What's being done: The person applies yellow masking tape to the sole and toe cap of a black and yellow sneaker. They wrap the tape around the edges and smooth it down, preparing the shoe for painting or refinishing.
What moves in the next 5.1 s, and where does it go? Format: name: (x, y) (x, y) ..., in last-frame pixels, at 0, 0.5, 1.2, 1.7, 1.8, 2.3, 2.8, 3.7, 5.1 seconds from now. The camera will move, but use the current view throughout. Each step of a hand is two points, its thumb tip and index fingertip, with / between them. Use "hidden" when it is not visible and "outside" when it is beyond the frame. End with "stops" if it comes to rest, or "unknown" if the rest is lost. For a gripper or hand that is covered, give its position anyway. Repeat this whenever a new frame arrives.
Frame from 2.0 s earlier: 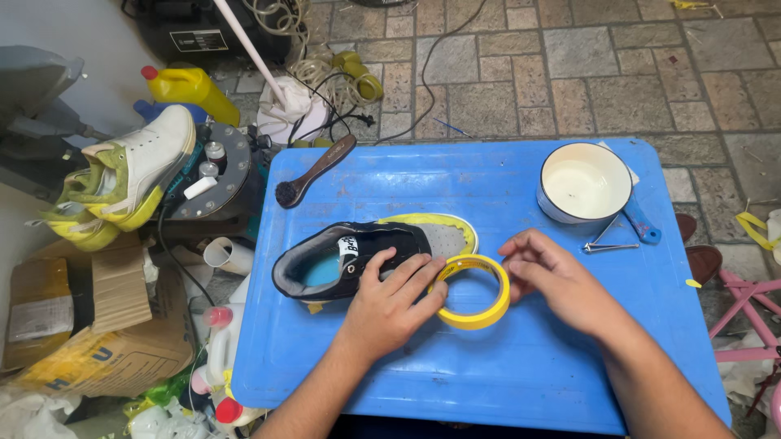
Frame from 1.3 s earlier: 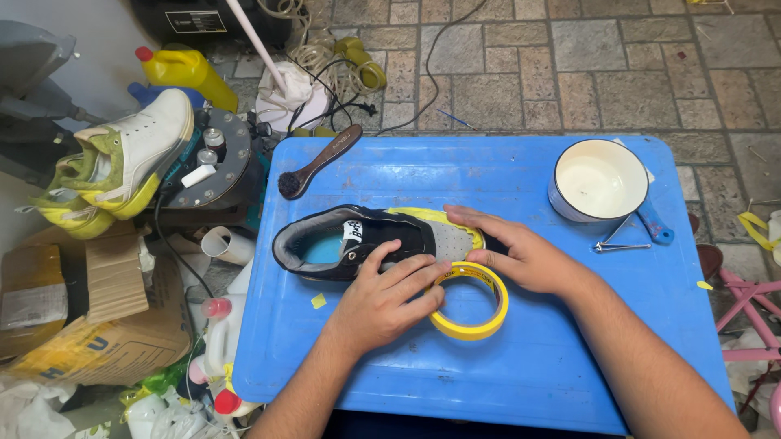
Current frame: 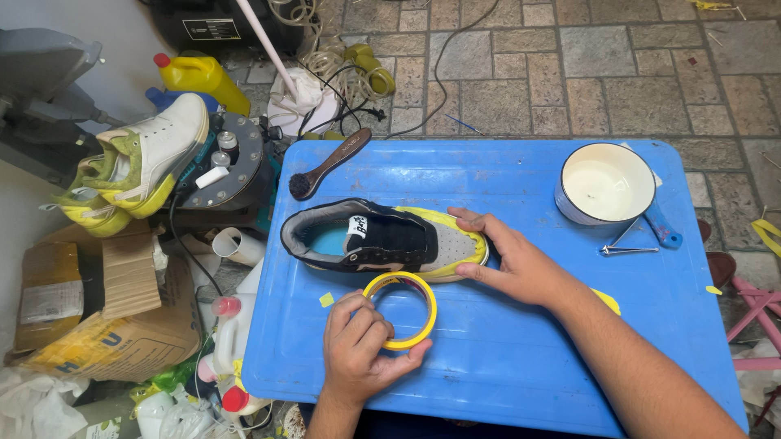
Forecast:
black sneaker with taped sole: (384, 239) (382, 240) (388, 230) (394, 221) (399, 223) (429, 268) (425, 252) stops
yellow masking tape roll: (399, 310) (399, 309) (396, 283) (379, 262) (386, 259) (414, 248) (416, 264) (386, 286) (357, 271)
left hand: (425, 340)/(389, 338) (425, 340)/(387, 337) (388, 312)/(367, 284) (374, 247)/(353, 239) (368, 260)/(356, 240) (403, 235)/(386, 216) (416, 292)/(408, 240) (410, 295)/(413, 281) (409, 319)/(429, 272)
right hand: (460, 271)/(460, 228) (458, 272)/(452, 223) (450, 268)/(449, 204) (446, 270)/(453, 197) (456, 269)/(455, 197) (489, 265)/(470, 225) (490, 267)/(465, 226) (487, 254)/(471, 231) (485, 259)/(471, 236)

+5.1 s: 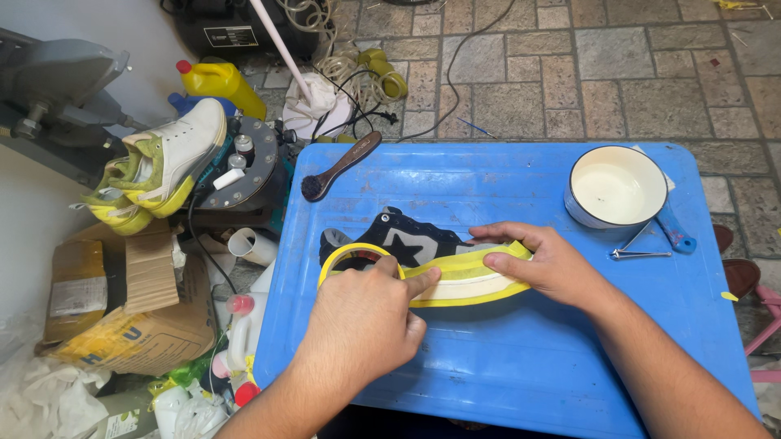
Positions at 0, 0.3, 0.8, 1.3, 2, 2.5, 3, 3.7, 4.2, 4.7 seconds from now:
black sneaker with taped sole: (426, 256) (425, 255) (426, 258) (434, 269) (427, 259) (412, 260) (411, 262) (410, 261) (413, 262) (417, 261)
yellow masking tape roll: (360, 268) (360, 266) (388, 287) (411, 320) (399, 310) (372, 315) (335, 315) (325, 298) (312, 298) (293, 295)
left hand: (411, 316)/(431, 270) (405, 317)/(426, 263) (427, 272)/(417, 271) (448, 283)/(407, 283) (444, 276)/(402, 253) (375, 289)/(372, 264) (319, 300)/(311, 292) (309, 281)/(307, 283) (300, 283)/(310, 269) (272, 292)/(283, 297)
right hand: (489, 259)/(475, 236) (486, 258)/(471, 232) (481, 287)/(472, 236) (500, 303)/(485, 237) (457, 269)/(463, 225) (453, 270)/(461, 227) (451, 272)/(459, 232) (419, 264)/(431, 213) (404, 271)/(423, 211) (407, 268)/(425, 212)

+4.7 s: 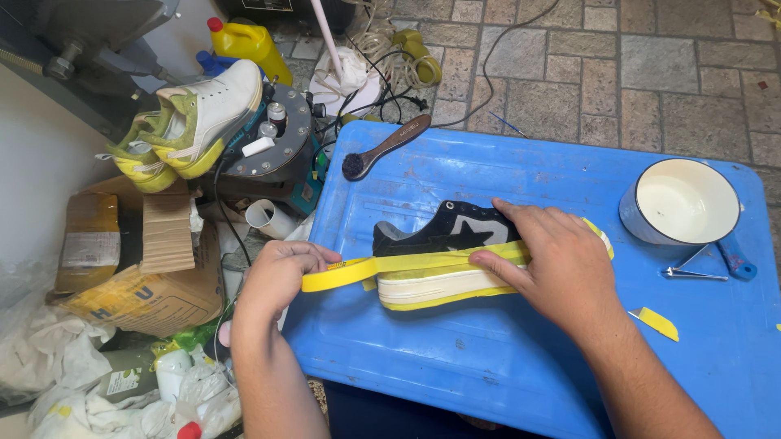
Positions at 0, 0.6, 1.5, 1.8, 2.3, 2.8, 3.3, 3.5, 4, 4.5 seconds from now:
black sneaker with taped sole: (486, 254) (487, 254) (482, 254) (480, 253) (480, 252) (473, 253) (482, 249) (491, 253) (491, 252) (499, 241)
yellow masking tape roll: (339, 273) (341, 273) (334, 279) (334, 279) (334, 279) (359, 305) (385, 331) (390, 338) (378, 345) (396, 338)
left hand: (315, 267)/(325, 274) (322, 268)/(331, 271) (470, 275)/(425, 232) (461, 267)/(416, 238) (464, 261)/(417, 221) (394, 312)/(377, 237) (416, 349)/(395, 304) (420, 355)/(401, 311) (408, 353)/(395, 313) (425, 334)/(410, 299)
right hand: (475, 260)/(500, 203) (474, 260)/(501, 204) (495, 252)/(505, 201) (512, 232)/(542, 195) (517, 227)/(569, 182) (474, 256)/(528, 203) (495, 242)/(517, 221) (469, 316)/(458, 286) (442, 356)/(454, 294) (454, 335)/(455, 288)

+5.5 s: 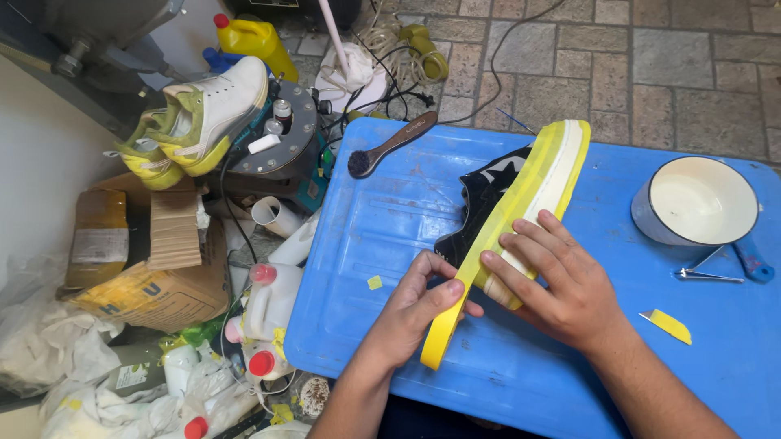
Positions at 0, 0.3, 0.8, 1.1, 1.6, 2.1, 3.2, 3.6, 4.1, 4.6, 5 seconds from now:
black sneaker with taped sole: (515, 210) (526, 207) (554, 209) (571, 214) (585, 201) (601, 189) (615, 182) (549, 221) (527, 225) (526, 221) (520, 216)
yellow masking tape roll: (442, 327) (470, 325) (499, 330) (519, 320) (510, 293) (508, 256) (560, 215) (578, 217) (584, 239) (579, 220) (552, 217)
left hand: (459, 285)/(457, 278) (466, 275)/(469, 277) (505, 296)/(494, 286) (521, 287)/(504, 275) (510, 272)/(492, 262) (505, 242)/(490, 236) (510, 205)/(521, 216) (526, 231)/(513, 234) (541, 269)/(520, 251) (549, 246)/(528, 235) (534, 244)/(506, 233)
right hand: (501, 281)/(488, 254) (510, 280)/(502, 252) (526, 288)/(572, 247) (538, 282)/(632, 237) (555, 259)/(654, 222) (571, 250)/(674, 228) (645, 230)/(699, 200) (623, 238)/(632, 213) (606, 256)/(620, 227) (578, 258)/(609, 220) (579, 255)/(600, 221)

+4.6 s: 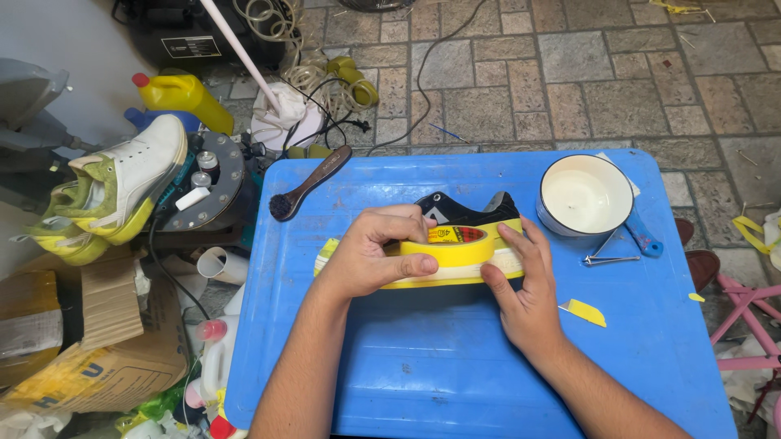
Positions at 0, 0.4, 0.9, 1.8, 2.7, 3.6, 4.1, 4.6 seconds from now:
black sneaker with taped sole: (433, 241) (429, 237) (426, 235) (419, 244) (412, 241) (401, 243) stops
yellow masking tape roll: (447, 246) (421, 248) (394, 248) (360, 260) hidden (350, 306) (357, 303) (346, 306)
left hand: (437, 270)/(423, 260) (422, 271)/(401, 262) (397, 250)/(392, 250) (380, 266)/(395, 253) (401, 293)/(392, 286) (402, 295)/(388, 285) (398, 299)/(388, 294) (389, 301)/(377, 296)
right hand: (485, 268)/(505, 228) (485, 266)/(499, 230) (481, 265)/(478, 230) (479, 267)/(463, 236) (446, 286)/(429, 254) (426, 280)/(488, 201) (518, 293)/(521, 261) (583, 311)/(595, 291)

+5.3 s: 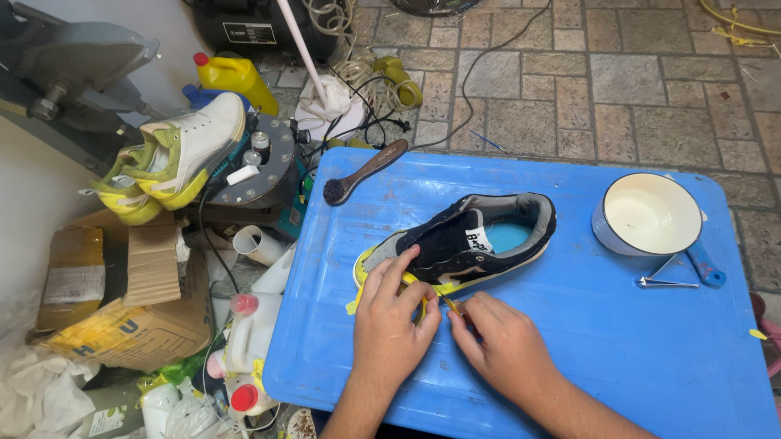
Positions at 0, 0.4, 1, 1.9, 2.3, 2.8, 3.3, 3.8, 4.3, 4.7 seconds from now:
black sneaker with taped sole: (455, 246) (456, 247) (456, 249) (460, 244) (480, 260) (487, 244) stops
yellow masking tape roll: (398, 300) (398, 303) (352, 285) (336, 252) stops
small blade with yellow grip: (453, 306) (451, 309) (465, 336) (574, 339) stops
left hand: (433, 301)/(427, 294) (432, 302)/(425, 296) (371, 277)/(365, 275) (410, 313)/(404, 226) (433, 294)/(429, 225) (491, 268)/(469, 269) (477, 259)/(457, 265) (475, 261)/(452, 267) (475, 265)/(451, 267) (464, 262)/(466, 250)
right hand: (452, 321)/(466, 319) (449, 319)/(460, 314) (470, 346)/(471, 336) (525, 249)/(545, 194) (550, 241)/(577, 207) (549, 250)/(535, 244) (542, 257)/(524, 248) (511, 281)/(501, 255) (498, 293)/(497, 263) (535, 266)/(531, 244)

